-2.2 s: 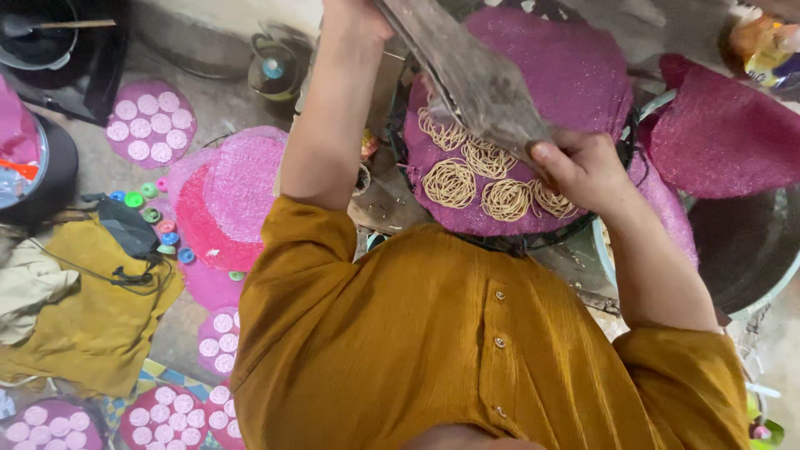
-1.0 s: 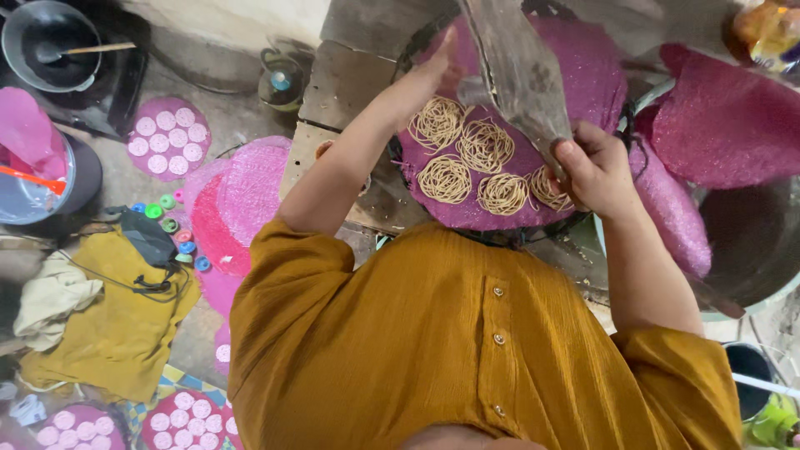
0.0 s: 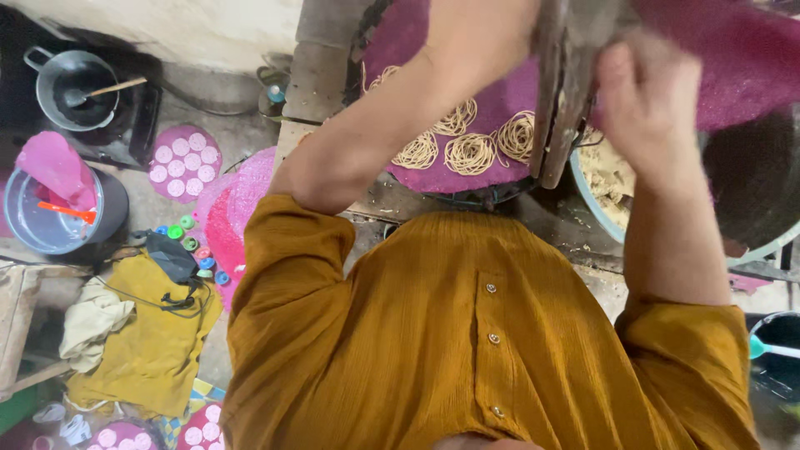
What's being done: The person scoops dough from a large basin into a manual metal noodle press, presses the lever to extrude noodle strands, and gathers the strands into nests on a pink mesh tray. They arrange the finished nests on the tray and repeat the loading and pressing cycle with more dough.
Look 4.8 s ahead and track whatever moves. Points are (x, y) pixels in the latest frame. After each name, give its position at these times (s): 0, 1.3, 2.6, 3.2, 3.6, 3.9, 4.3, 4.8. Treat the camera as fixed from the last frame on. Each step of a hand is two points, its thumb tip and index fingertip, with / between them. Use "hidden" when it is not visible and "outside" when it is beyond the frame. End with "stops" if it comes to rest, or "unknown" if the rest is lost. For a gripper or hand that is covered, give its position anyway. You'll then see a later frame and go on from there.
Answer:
dark two-handled noodle press barrel: (550, 56) (558, 139) (386, 105) (384, 104) (384, 101) (388, 98) stops
two-handled press plunger with white piston: (585, 37) hidden (494, 173) (496, 171) (498, 168) (501, 167) stops
small scrap of leftover dough: hidden hidden (539, 182) (542, 181) (546, 174) (556, 169) (559, 170) (589, 176)

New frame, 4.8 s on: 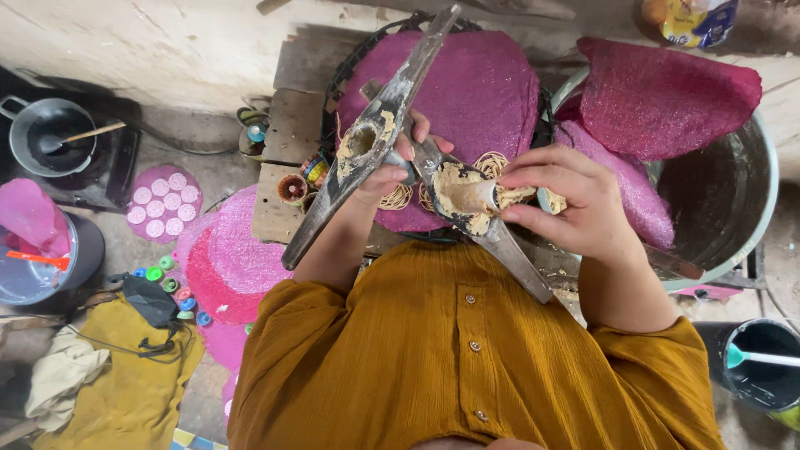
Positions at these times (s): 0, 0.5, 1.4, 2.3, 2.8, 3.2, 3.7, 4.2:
dark two-handled noodle press barrel: (364, 140) (309, 132) (289, 153) (299, 135) (212, 192) (207, 201) (204, 199) (181, 209)
two-handled press plunger with white piston: (464, 195) (432, 158) (267, 36) (304, 38) (293, 97) (299, 114) (292, 114) (291, 131)
loose coiled noodle nest: hidden hidden (361, 132) (404, 129) (412, 131) (435, 156) (430, 105) (500, 96)
coiled noodle nest: (410, 152) (410, 152) (410, 152) (410, 152) (420, 158) (427, 166) (427, 111) (496, 100)
small scrap of leftover dough: (531, 198) (631, 138) hidden hidden hidden hidden hidden hidden
left hand: (406, 173)/(408, 154) (371, 150)/(366, 128) (283, 114)/(234, 63) (268, 93)/(260, 46) (252, 149)/(215, 113) (265, 160)/(231, 132) (274, 162)/(244, 143) (256, 178)/(225, 170)
right hand: (507, 212)/(509, 183) (624, 144)/(635, 142) (373, 137)/(378, 91) (415, 121)/(418, 116) (422, 135)/(421, 126) (450, 169)/(446, 157) (449, 115)/(445, 102) (515, 115)/(513, 92)

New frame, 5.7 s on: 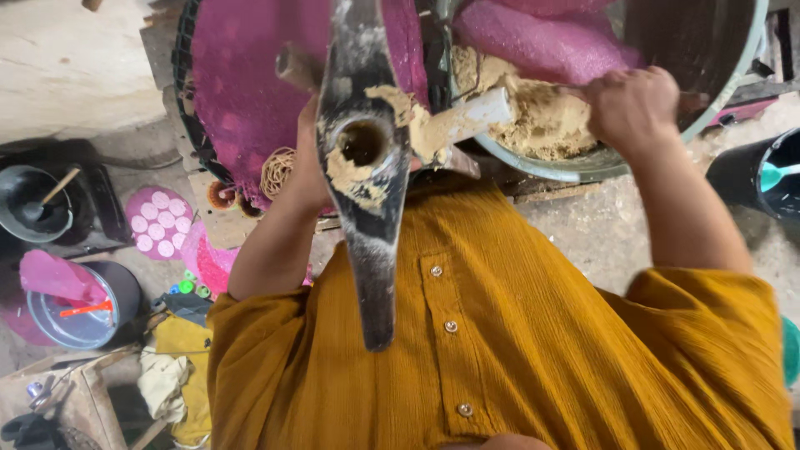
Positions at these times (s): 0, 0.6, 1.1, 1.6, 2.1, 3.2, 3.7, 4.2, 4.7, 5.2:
dark two-handled noodle press barrel: (362, 143) (387, 129) (473, 91) (505, 52) (504, 34) (509, 47) (482, 21) (489, 10) (501, 25) (476, 7)
two-handled press plunger with white piston: (431, 131) (444, 131) (506, 111) (480, 73) (475, 63) (478, 83) (510, 90) (517, 80) (530, 83) (514, 81)
long flat wooden spatula: (625, 96) (618, 141) (704, 100) (684, 69) (696, 19) (671, 34) (648, 59) (597, 70) (600, 31) (595, 50)
lump of beige dough: (545, 119) (543, 122) (600, 86) (525, 48) (513, 35) (514, 44) (479, 22) (487, 10) (504, 21) (477, 6)
left hand: (411, 164)/(399, 119) (420, 146)/(415, 106) (470, 114)/(470, 69) (491, 64)/(485, 65) (494, 53)/(488, 29) (495, 60)/(489, 41) (478, 39)/(470, 24) (491, 37)/(479, 3) (489, 37)/outside (481, 25)/(480, 5)
right hand: (601, 89)/(606, 109) (591, 137)/(597, 136) (710, 127)/(701, 105) (611, 65)/(612, 26) (738, 12)/outside (654, 55)/(687, 10) (632, 47)/(635, 31) (603, 72)/(628, 51) (608, 49)/(620, 47) (612, 59)/(629, 47)

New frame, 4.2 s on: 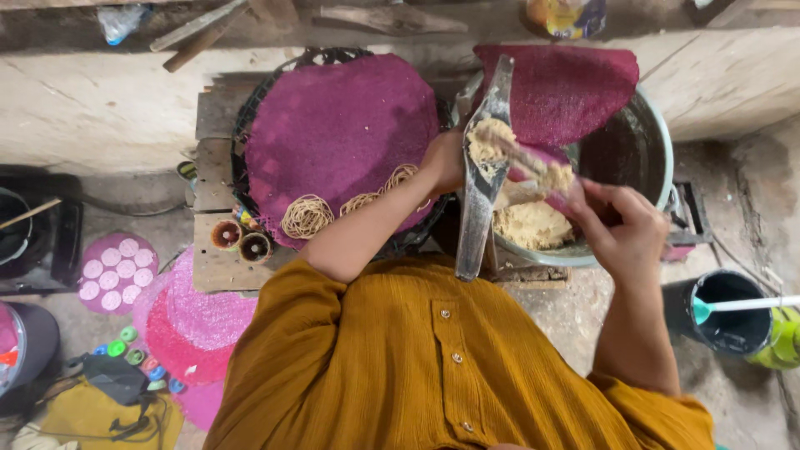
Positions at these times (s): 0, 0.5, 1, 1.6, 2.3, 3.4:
dark two-handled noodle press barrel: (489, 144) (497, 156) (480, 140) (404, 91) (438, 155) (280, 113)
two-handled press plunger with white piston: (506, 195) (515, 199) (504, 196) (479, 183) (503, 107) (447, 104)
long flat wooden spatula: (572, 190) (574, 166) (569, 179) (551, 175) (542, 187) hidden
lump of beige dough: (490, 143) (499, 153) (481, 139) (406, 89) (440, 155) hidden
left hand: (489, 161)/(482, 138) (487, 161)/(481, 131) (483, 152)/(482, 139) (437, 130)/(450, 117) (413, 99)/(464, 85) (367, 86)/(380, 63)
right hand: (574, 197)/(590, 185) (576, 183)/(584, 183) (579, 190)/(590, 184) (552, 185)/(569, 177) (543, 212)/(552, 203) (554, 189)/(496, 183)

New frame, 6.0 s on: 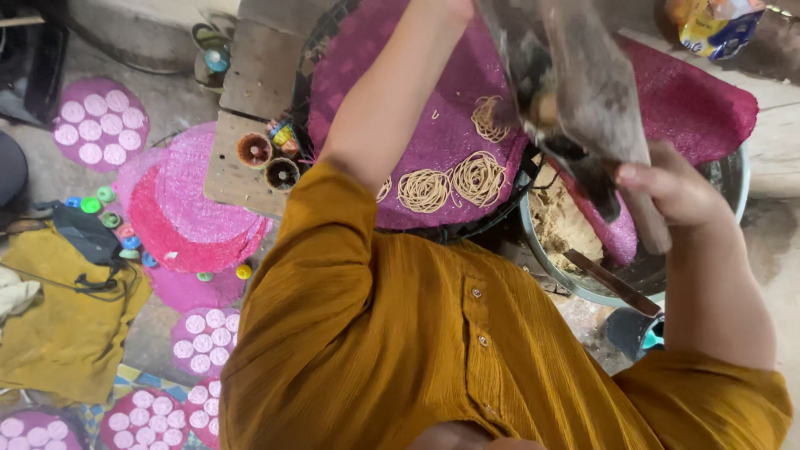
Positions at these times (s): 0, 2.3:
dark two-handled noodle press barrel: (540, 94) (484, 98)
two-handled press plunger with white piston: (590, 81) (516, 77)
right hand: (629, 172)/(606, 154) (581, 171)/(555, 169)

